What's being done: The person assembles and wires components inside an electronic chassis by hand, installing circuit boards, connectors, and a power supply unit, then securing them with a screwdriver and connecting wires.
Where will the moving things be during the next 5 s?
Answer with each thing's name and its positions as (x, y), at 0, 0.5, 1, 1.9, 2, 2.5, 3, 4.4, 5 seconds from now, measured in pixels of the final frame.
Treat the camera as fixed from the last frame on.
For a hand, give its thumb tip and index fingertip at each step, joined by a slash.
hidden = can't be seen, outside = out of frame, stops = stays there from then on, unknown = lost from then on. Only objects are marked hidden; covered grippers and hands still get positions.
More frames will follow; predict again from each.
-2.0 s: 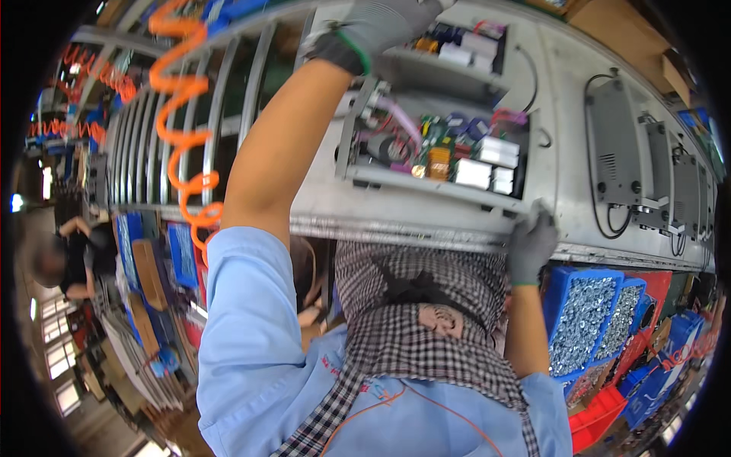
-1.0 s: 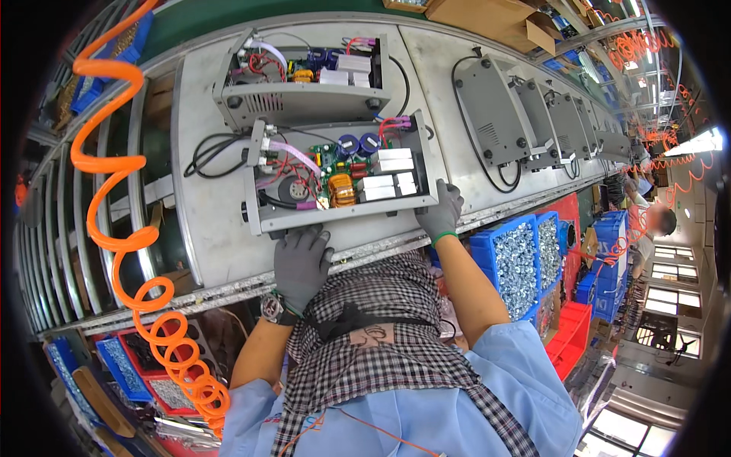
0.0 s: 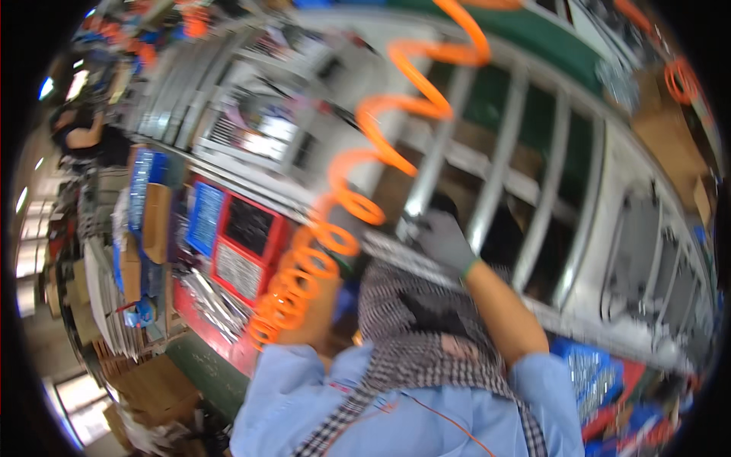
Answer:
metal pallet board: (297, 131) (219, 102) stops
open chassis with circuit boards: (257, 126) (226, 124) stops
open chassis with circuit boards: (291, 57) (226, 85) stops
left hand: (361, 210)/(358, 200) (416, 317)/(423, 292) (435, 322)/(440, 285) (426, 256)/(412, 224) (427, 264)/(416, 229) (429, 319)/(424, 308) (409, 321)/(399, 314) (385, 333)/(374, 337) (426, 260)/(431, 247)
right hand: (409, 229)/(410, 221) (483, 330)/(481, 311) (475, 298)/(475, 290) (456, 300)/(460, 294) (465, 290)/(467, 289) (474, 280)/(462, 277) (472, 282)/(453, 289) (487, 342)/(487, 334) (426, 303)/(417, 292)

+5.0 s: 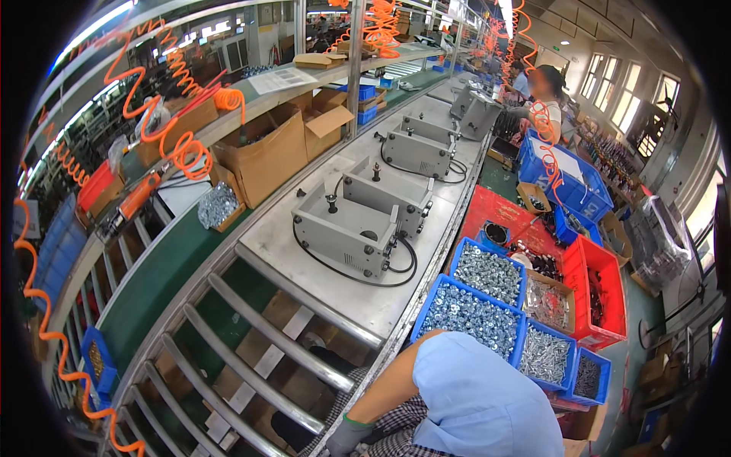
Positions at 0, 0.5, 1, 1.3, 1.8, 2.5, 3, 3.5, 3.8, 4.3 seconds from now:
left hand: (309, 456)/(304, 447) (306, 444)/(303, 452) outside (322, 439)/(311, 433) (320, 397)/(311, 388) (314, 369)/(310, 357) (314, 350)/(314, 337) outside/(357, 452) outside outside
right hand: outside outside outside (347, 455)/(337, 455) (353, 448)/(344, 448) (345, 442)/(339, 443) (347, 445)/(344, 445) outside/(373, 450) outside/(375, 441) outside

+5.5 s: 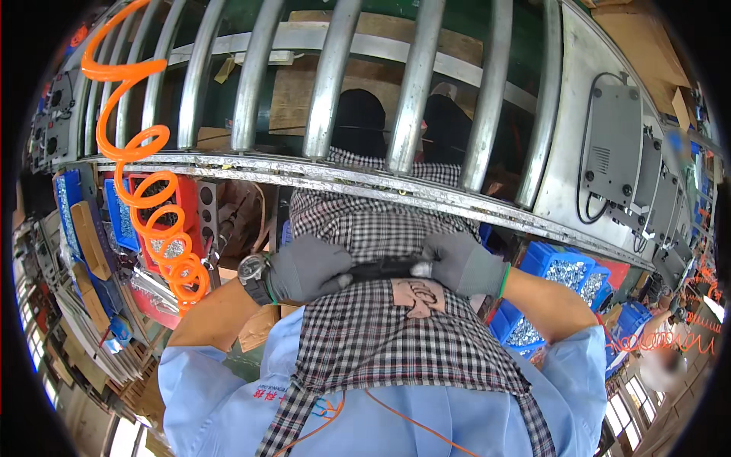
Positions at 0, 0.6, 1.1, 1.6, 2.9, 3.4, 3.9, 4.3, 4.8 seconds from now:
left hand: (346, 280)/(336, 270) (319, 173)/(321, 177) (416, 267)/(411, 243) (410, 256)/(415, 245) (396, 209)/(403, 194) (327, 188)/(326, 184) (359, 190)/(341, 192) (391, 138)/(385, 140) (405, 149)/(401, 151)
right hand: (410, 266)/(425, 255) (491, 252)/(486, 252) (426, 308)/(430, 298) (433, 307)/(433, 286) (475, 281)/(447, 285) (486, 298)/(463, 280) (493, 301)/(444, 298) (495, 274)/(489, 283) (450, 277)/(447, 273)

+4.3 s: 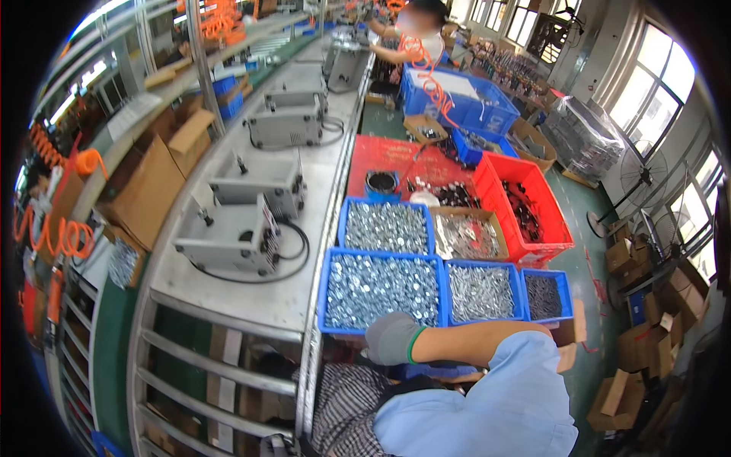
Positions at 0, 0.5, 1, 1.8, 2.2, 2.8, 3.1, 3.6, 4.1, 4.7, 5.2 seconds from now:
left hand: (274, 437)/(279, 436) (283, 425)/(290, 421) (287, 415)/(296, 413) (287, 416)/(285, 416) (282, 421)/(279, 422) (282, 420)/(283, 421) (285, 427)/(283, 429) outside outside (273, 444)/(271, 441) (271, 426)/(269, 426)
right hand: (365, 353)/(382, 346) (394, 369)/(394, 367) (321, 382)/(314, 378) (334, 385)/(325, 379) (337, 385)/(326, 381) (338, 386)/(327, 382) (342, 390)/(330, 387) (347, 364)/(337, 362) (317, 373)/(307, 371) (320, 316)/(313, 307) (312, 306)/(317, 298)

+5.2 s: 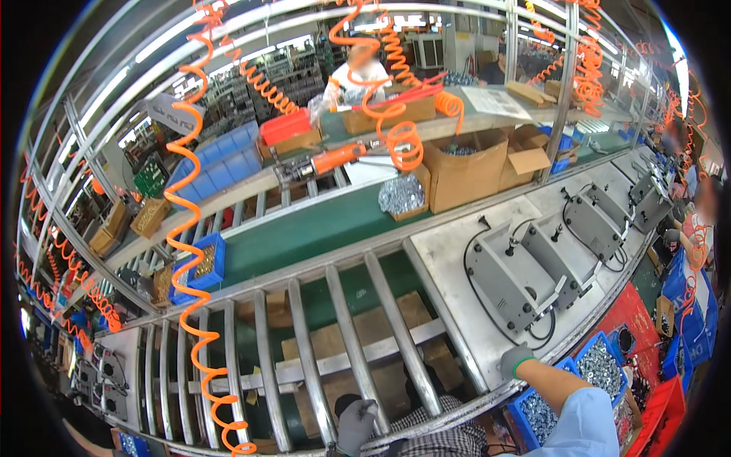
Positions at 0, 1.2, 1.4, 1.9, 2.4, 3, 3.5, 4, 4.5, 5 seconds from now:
metal pallet board: (514, 274) (432, 320) (421, 331) (385, 346) stops
empty grey chassis with cord: (512, 278) (512, 278) (512, 278) (367, 330) (353, 346) (392, 385) (392, 385) (392, 385) (393, 383) (394, 389)
empty grey chassis with cord: (557, 254) (557, 254) (557, 254) (448, 303) (408, 284) (394, 298) (377, 308) (376, 303) (369, 305) (375, 311)
left hand: (374, 407)/(370, 403) (385, 389)/(381, 381) (372, 378)/(367, 371) (323, 338)/(323, 322) (346, 369)/(338, 355) (300, 411)/(280, 400) (275, 362)/(279, 359) (323, 365)/(323, 359) (334, 332)/(324, 321) (331, 332)/(319, 311)
right hand: (499, 368)/(505, 366) (474, 439)/(475, 436) (488, 448)/(492, 447) (435, 331)/(442, 309) (386, 320)/(394, 309) (408, 321)/(391, 312) (374, 338)/(370, 322) (421, 308)/(413, 296) (438, 403)/(432, 391) (427, 410)/(416, 397)

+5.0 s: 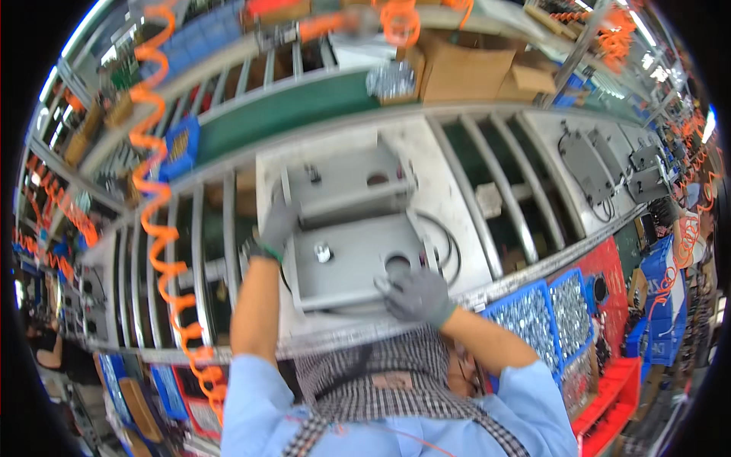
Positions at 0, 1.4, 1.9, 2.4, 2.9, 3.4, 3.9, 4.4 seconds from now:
empty grey chassis with cord: (356, 263) (326, 293) (326, 293) (326, 293) (323, 290) (315, 285) (344, 278) (330, 280)
empty grey chassis with cord: (346, 186) (314, 210) (313, 218) (314, 207) stops
left hand: (298, 203)/(288, 183) (373, 212)/(368, 213) (362, 218)/(361, 214) (363, 206)/(356, 202) (385, 289)/(384, 275) (366, 278)/(368, 274) (363, 278)/(369, 266) (363, 288)/(369, 271)
right hand: (388, 298)/(378, 280) (372, 197)/(378, 189) (370, 199)/(374, 190) (386, 210)/(394, 191) (389, 280)/(388, 263) (369, 271)/(372, 251) (590, 313)/(606, 289) (634, 289)/(622, 291)

